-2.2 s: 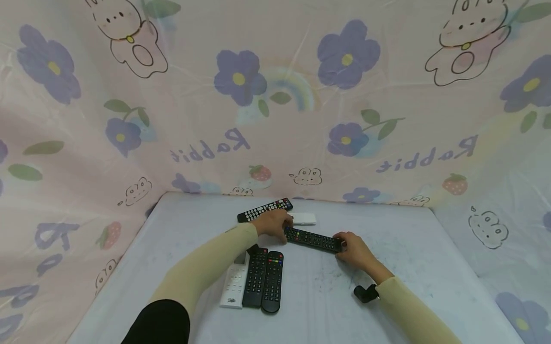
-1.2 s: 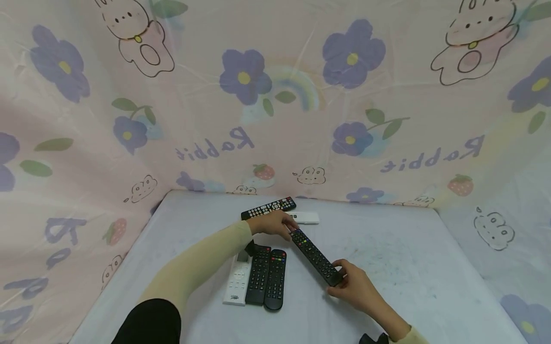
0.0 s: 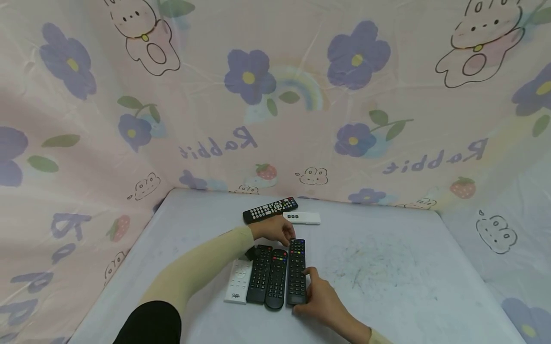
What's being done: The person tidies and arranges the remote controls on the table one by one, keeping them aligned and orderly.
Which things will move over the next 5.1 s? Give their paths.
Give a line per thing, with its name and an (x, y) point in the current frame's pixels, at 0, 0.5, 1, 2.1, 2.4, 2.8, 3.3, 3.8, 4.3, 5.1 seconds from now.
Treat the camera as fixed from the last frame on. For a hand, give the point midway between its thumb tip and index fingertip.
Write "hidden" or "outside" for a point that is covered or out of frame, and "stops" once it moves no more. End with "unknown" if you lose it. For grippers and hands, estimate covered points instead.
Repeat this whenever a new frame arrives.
left hand: (294, 245) (292, 245) (292, 245) (289, 221) stops
right hand: (300, 295) (298, 295) (296, 295) (313, 264) (320, 240) (322, 223) stops

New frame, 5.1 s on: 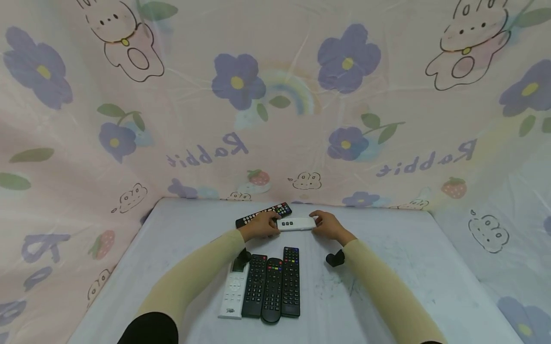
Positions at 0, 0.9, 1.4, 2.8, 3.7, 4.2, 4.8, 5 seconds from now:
small slim white remote: (296, 224) (295, 225) (299, 227) (314, 251) (312, 267) (311, 275) stops
left hand: (283, 227) (281, 226) (285, 226) (303, 240) (308, 251) (309, 258) stops
right hand: (314, 225) (313, 228) (320, 233) (324, 264) (321, 285) (319, 296) (317, 301) (315, 301)

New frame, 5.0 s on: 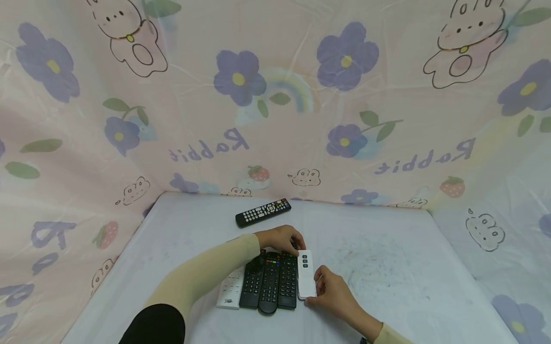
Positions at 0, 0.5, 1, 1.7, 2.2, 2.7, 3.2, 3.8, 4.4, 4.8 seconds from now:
left hand: (304, 255) (304, 253) (289, 242) (266, 234) (254, 228) (245, 222) (245, 220) (244, 220) (243, 224) (244, 226)
right hand: (312, 294) (312, 295) (320, 281) (320, 260) (315, 243) (307, 220) (295, 209) (289, 207) stops

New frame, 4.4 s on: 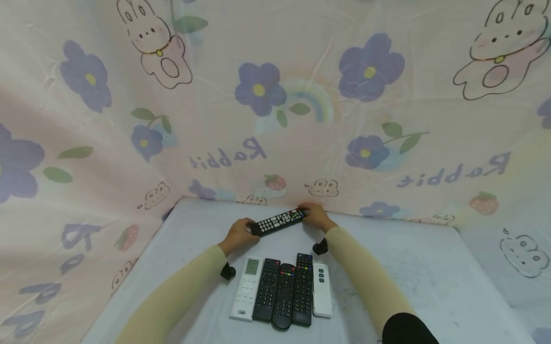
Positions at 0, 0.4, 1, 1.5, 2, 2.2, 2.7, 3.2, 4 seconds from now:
black remote with white buttons: (279, 222) (279, 223) (280, 225) (275, 228) (266, 231) (262, 233) (255, 240) (240, 254) (230, 271)
left hand: (258, 232) (259, 234) (260, 239) (255, 244) (247, 250) (244, 252) (238, 264) (231, 280) (224, 301)
right hand: (304, 214) (304, 215) (306, 215) (300, 216) (291, 217) (287, 218) (277, 220) (259, 228) (246, 241)

